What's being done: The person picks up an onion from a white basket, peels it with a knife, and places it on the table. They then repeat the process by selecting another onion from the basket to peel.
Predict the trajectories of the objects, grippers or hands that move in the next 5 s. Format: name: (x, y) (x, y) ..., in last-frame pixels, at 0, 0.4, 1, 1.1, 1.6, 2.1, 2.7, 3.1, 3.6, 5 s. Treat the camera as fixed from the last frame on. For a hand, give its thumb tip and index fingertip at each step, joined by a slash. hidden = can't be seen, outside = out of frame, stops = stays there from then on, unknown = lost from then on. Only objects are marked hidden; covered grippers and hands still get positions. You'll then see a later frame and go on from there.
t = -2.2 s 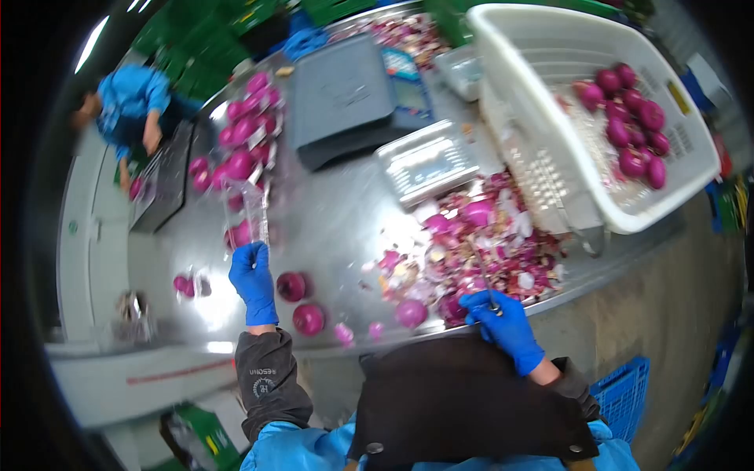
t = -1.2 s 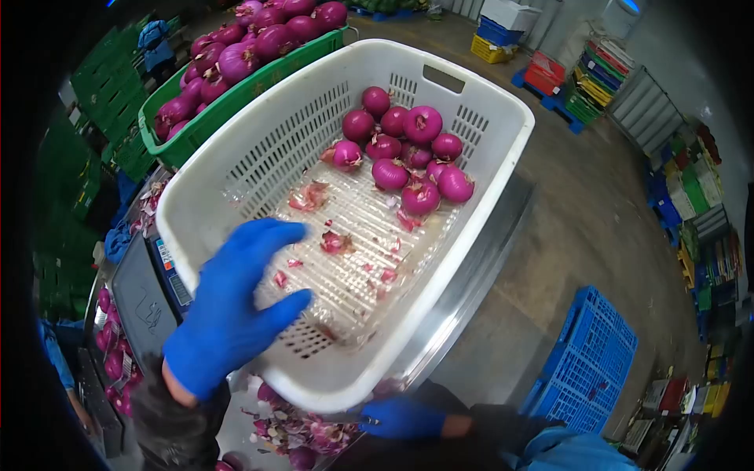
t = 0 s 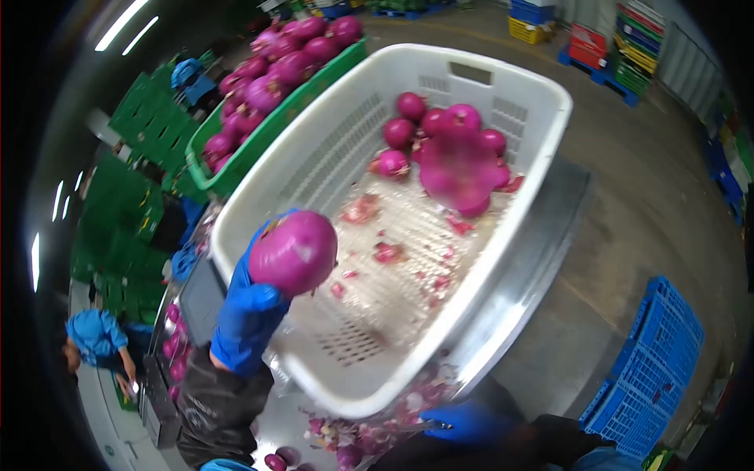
large red onion: (293, 252) (264, 430) (311, 466) (314, 465) outside (312, 467) (323, 451) (324, 455) (327, 457) (331, 442)
paring knife: (424, 424) (350, 445) outside outside outside (347, 445) (332, 465) outside (333, 463) (321, 443)
left hand: (275, 292)/(287, 220) (261, 463)/(239, 408) outside/(293, 446) outside/(294, 445) outside/(308, 453) outside/(295, 447) (283, 464)/(312, 438) (284, 467)/(313, 435) outside/(315, 438) (303, 460)/(307, 430)
right hand: (430, 435)/(425, 417) (356, 461)/(350, 440) outside/(348, 465) outside/(346, 470) outside (356, 456)/(366, 452) outside/(347, 456) outside/(362, 469) outside/(358, 459) (331, 468)/(320, 429)

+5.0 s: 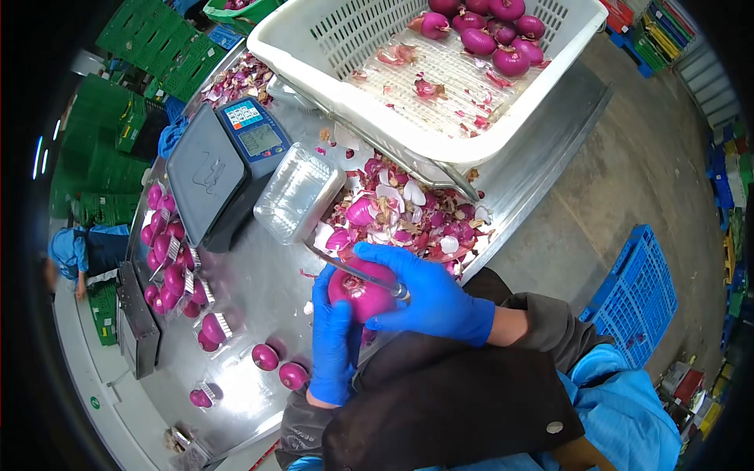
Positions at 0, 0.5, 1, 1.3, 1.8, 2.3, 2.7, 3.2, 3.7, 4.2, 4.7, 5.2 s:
large red onion: (362, 290) (363, 290) (366, 292) (369, 294) (374, 300) (362, 295) (366, 294) (352, 298) (340, 305) (347, 312) (345, 294) (361, 299)
paring knife: (363, 274) (378, 285) (373, 287) (374, 286) (393, 276) (368, 280) (379, 278) (389, 274) (401, 301) (405, 297) (395, 302) (357, 294)
left hand: (339, 301)/(337, 263) (363, 311)/(344, 256) (380, 313)/(348, 259) (382, 313)/(350, 261) (387, 316)/(361, 268) (349, 303)/(353, 269) (360, 302)/(358, 268) (338, 309)/(341, 270) (329, 319)/(335, 271) (335, 326)/(350, 274) (351, 312)/(334, 262) (388, 324)/(351, 270)
right hand: (373, 319)/(363, 251) (397, 300)/(388, 245) (392, 306)/(393, 250) (393, 304)/(394, 253) (399, 280)/(392, 266) (388, 297)/(386, 244) (392, 294)/(387, 250) (395, 286)/(389, 244) (425, 308)/(433, 292) (423, 303)/(430, 282) (409, 324)/(405, 310) (393, 296)/(386, 277)

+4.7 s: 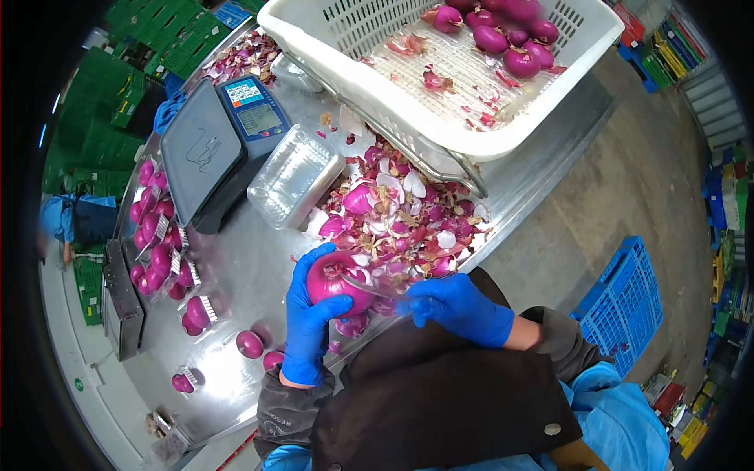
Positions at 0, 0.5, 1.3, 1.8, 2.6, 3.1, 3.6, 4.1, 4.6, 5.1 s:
large red onion: (341, 284) (357, 290) (357, 296) (351, 296) (346, 297) (362, 312) (338, 298) (347, 304) (360, 307) (377, 314)
paring knife: (391, 296) (353, 284) (367, 254) (394, 224) (404, 301) (445, 264) (398, 296) (397, 266) (358, 298) (369, 241)
left hand: (347, 304)/(330, 250) (383, 318)/(348, 259) (378, 321)/(345, 271) (372, 334)/(326, 266) (364, 329)/(336, 259) (377, 343)/(352, 275) (361, 327)/(327, 263) (366, 335)/(331, 270) (383, 338)/(350, 272) (403, 342)/(366, 284)
right hand: (405, 319)/(401, 304) (390, 289)/(384, 269) (387, 290)/(387, 267) (403, 249)/(402, 221) (422, 312)/(442, 292) (440, 255)/(444, 268) (414, 309)/(433, 293) (401, 295)/(401, 277) (393, 303)/(378, 279) (388, 263)/(393, 255)

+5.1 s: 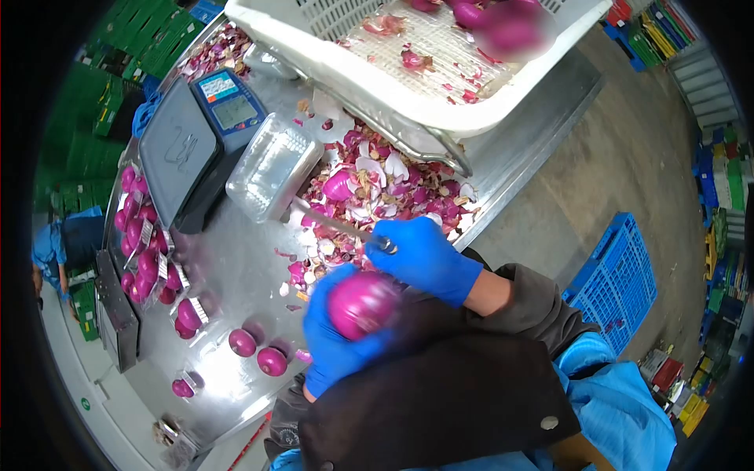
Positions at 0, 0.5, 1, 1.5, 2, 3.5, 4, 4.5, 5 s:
large red onion: (363, 306) (292, 276) (298, 279) (307, 289) (314, 293) (320, 290) (328, 307) (341, 312) (344, 324)
paring knife: (350, 230) (363, 283) (364, 278) (385, 271) (321, 276) (374, 289) (406, 256) (340, 275) (357, 271)
left hand: (392, 333)/(349, 275) (321, 293)/(260, 255) (338, 298)/(262, 258) (344, 317)/(274, 267) (348, 322)/(281, 269) (345, 314)/(304, 255) (351, 329)/(311, 273) (361, 339)/(327, 274) (364, 354)/(339, 288)
right hand: (371, 251)/(376, 243) (385, 301)/(393, 278) (379, 297)/(400, 281) (387, 274)/(392, 280) (355, 294)/(322, 242) (396, 300)/(417, 278) (404, 252)/(408, 262) (355, 295)/(339, 271) (374, 319)/(360, 296)

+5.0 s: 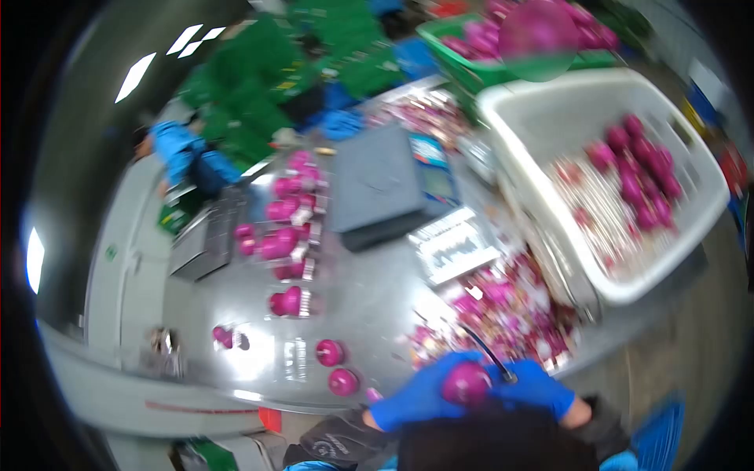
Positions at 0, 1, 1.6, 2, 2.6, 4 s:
large red onion: (467, 384) (406, 382) (449, 369) (432, 359) (440, 352) (442, 388)
paring knife: (491, 354) (462, 349) (480, 343) (499, 326) (465, 337) (467, 365)
left hand: (466, 410)/(479, 359) (399, 410)/(397, 349) (460, 385)/(450, 344) (427, 356)/(437, 338) (457, 368)/(438, 325) (453, 404)/(444, 367)
right hand: (485, 391)/(480, 372) (473, 369)/(465, 338) (465, 372)/(467, 350) (483, 359)/(483, 332) (471, 357)/(475, 331) (471, 384)/(476, 375)

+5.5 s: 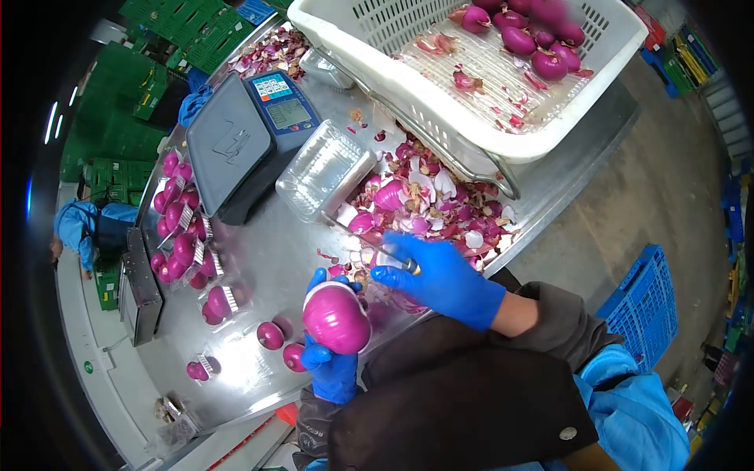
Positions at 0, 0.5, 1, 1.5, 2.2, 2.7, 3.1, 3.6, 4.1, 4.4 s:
large red onion: (336, 317) (357, 307) (388, 334) (365, 304) (374, 310) (361, 310) (340, 312) (344, 318) (328, 276) (221, 185)
paring knife: (377, 247) (371, 268) (381, 305) (387, 280) (366, 299) (397, 259) (377, 239) (347, 269) (338, 282) (365, 255)
left hand: (320, 346)/(320, 273) (384, 322)/(343, 276) (410, 349)/(389, 313) (386, 322)/(333, 275) (396, 319)/(363, 285) (376, 330)/(346, 278) (298, 329)/(343, 278) (294, 317)/(345, 283) (311, 281)/(321, 253) (233, 179)/(209, 174)
right hand: (379, 266)/(396, 233) (379, 310)/(371, 268) (397, 306)/(389, 287) (378, 301)/(372, 275) (385, 320)/(364, 273) (394, 282)/(388, 249) (388, 266)/(377, 228) (367, 322)/(360, 284) (357, 317)/(351, 296) (379, 282)/(377, 242)

